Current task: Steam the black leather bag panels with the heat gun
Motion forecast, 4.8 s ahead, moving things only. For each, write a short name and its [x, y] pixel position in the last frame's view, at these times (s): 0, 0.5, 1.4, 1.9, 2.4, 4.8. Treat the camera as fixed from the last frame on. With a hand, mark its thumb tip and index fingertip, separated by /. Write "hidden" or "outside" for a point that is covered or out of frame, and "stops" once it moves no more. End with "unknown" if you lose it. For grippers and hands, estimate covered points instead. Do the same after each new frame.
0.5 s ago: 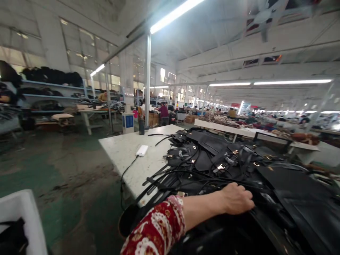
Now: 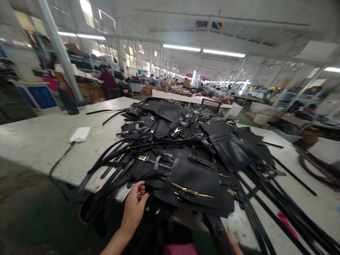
black heat gun with hose: hidden [181, 237] [178, 180] [193, 170] [235, 214] [224, 183]
black leather bag panel with gold zipper: [183, 181] [181, 182] [172, 181] [174, 181] [179, 178] hidden
left hand: [147, 191]/[145, 182] [156, 191]/[155, 189] [161, 190]/[159, 189] [159, 190]/[155, 191] [168, 201]/[163, 195] unknown

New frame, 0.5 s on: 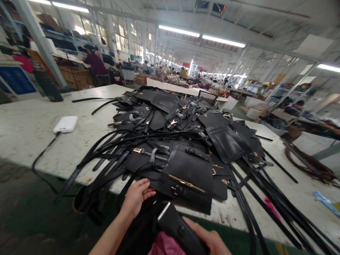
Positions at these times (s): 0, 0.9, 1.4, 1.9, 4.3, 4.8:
black heat gun with hose: [178, 228] [175, 173] [191, 163] [230, 204] [220, 175] [188, 165]
black leather bag panel with gold zipper: [178, 175] [168, 174] [170, 174] [176, 171] hidden hidden
left hand: [151, 184]/[151, 182] [157, 183]/[154, 182] [155, 184]/[151, 184] [165, 194]/[159, 188] unknown
right hand: outside/[183, 218] [176, 183]/[172, 172] [187, 165]/[188, 147] [229, 200]/[229, 186] [221, 168]/[217, 164] [181, 158]/[178, 158]

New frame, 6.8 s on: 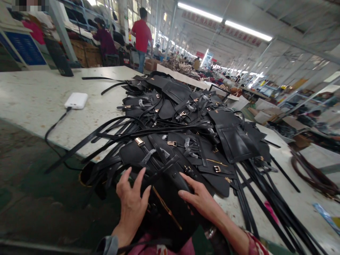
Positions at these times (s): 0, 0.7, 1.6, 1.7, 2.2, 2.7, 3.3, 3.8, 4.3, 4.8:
black heat gun with hose: [182, 187] [170, 180] [179, 191] [182, 193] [188, 194] [183, 194] [141, 208] [151, 202] [218, 203] [221, 211]
black leather bag panel with gold zipper: [164, 202] [166, 205] [163, 205] [164, 205] [168, 205] [165, 212] [167, 206] [176, 195] [122, 122] [173, 153]
left hand: [147, 184]/[143, 170] [155, 182]/[153, 178] [153, 175]/[154, 173] [153, 175]/[155, 174] [158, 177]/[155, 176] [133, 202]/[126, 197] [133, 202]/[129, 194] [148, 203]/[145, 194] [142, 99]/[132, 103] [180, 175]/[185, 159]
right hand: [181, 193]/[179, 174] [167, 186]/[166, 167] [182, 201]/[177, 179] [184, 203]/[180, 180] [191, 206]/[187, 181] [184, 207]/[181, 180] [142, 224]/[139, 193] [154, 224]/[151, 195] [225, 231]/[217, 193] [226, 237]/[218, 202]

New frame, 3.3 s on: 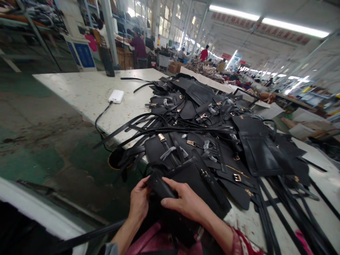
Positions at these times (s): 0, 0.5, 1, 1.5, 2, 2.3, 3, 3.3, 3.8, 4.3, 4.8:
black heat gun with hose: [164, 191] [172, 187] [238, 205] [240, 215] [237, 184] [226, 185] [210, 165] [218, 153] [206, 143] [219, 149] [206, 144]
black leather bag panel with gold zipper: [186, 195] [196, 187] [163, 113] [195, 149] [192, 152] [188, 152] [181, 156] [183, 156] [178, 156] [180, 159] [179, 161]
left hand: [154, 185]/[151, 178] [168, 190]/[165, 182] [177, 96]/[168, 99] [198, 172]/[204, 158] [218, 228]/[222, 221] [200, 176]/[201, 174] [198, 167]/[196, 165] [209, 176]/[212, 180] [197, 168]/[204, 157] [193, 138]/[194, 129] [193, 131]/[196, 130]
right hand: [164, 203]/[162, 178] [175, 206]/[172, 182] [245, 231]/[237, 196] [244, 240]/[237, 207] [239, 198]/[239, 176] [228, 198]/[226, 179] [206, 161]/[204, 151] [213, 145]/[212, 136] [199, 133]/[197, 135] [215, 144]/[214, 135] [204, 144]/[203, 136]

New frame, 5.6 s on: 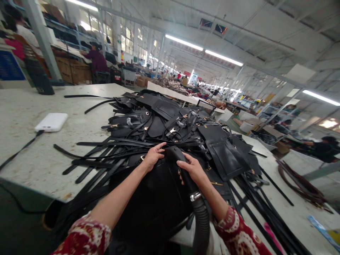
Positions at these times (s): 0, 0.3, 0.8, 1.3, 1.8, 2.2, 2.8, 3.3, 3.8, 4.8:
black heat gun with hose: [181, 163] [192, 161] [189, 190] [160, 208] [146, 215] [145, 203] [193, 231] outside [173, 251] outside
black leather bag panel with gold zipper: [153, 198] [161, 195] [162, 199] [164, 196] [164, 196] [170, 190] [166, 195] stops
left hand: [166, 157]/[167, 143] [171, 151]/[170, 149] [162, 158]/[162, 153] [130, 194]/[129, 188] [125, 191]/[127, 190] [126, 190]/[126, 191] [156, 247]/[157, 242] [153, 241]/[152, 239] [155, 243]/[155, 235] outside
right hand: [178, 162]/[178, 152] [188, 158]/[189, 149] [189, 196]/[192, 177] [159, 232]/[162, 194] [147, 237]/[149, 200] [142, 209]/[143, 183] [195, 254]/[192, 213] outside/[170, 249] outside/[173, 234] outside

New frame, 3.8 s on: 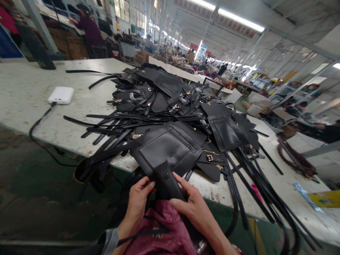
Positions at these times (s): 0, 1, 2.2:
black heat gun with hose: [169, 184] [182, 214] [171, 186]
left hand: [157, 183]/[157, 179] [165, 193]/[165, 197] [164, 188]/[162, 182]
right hand: [170, 205]/[170, 176] [189, 246]/[183, 205] [173, 209]/[173, 178]

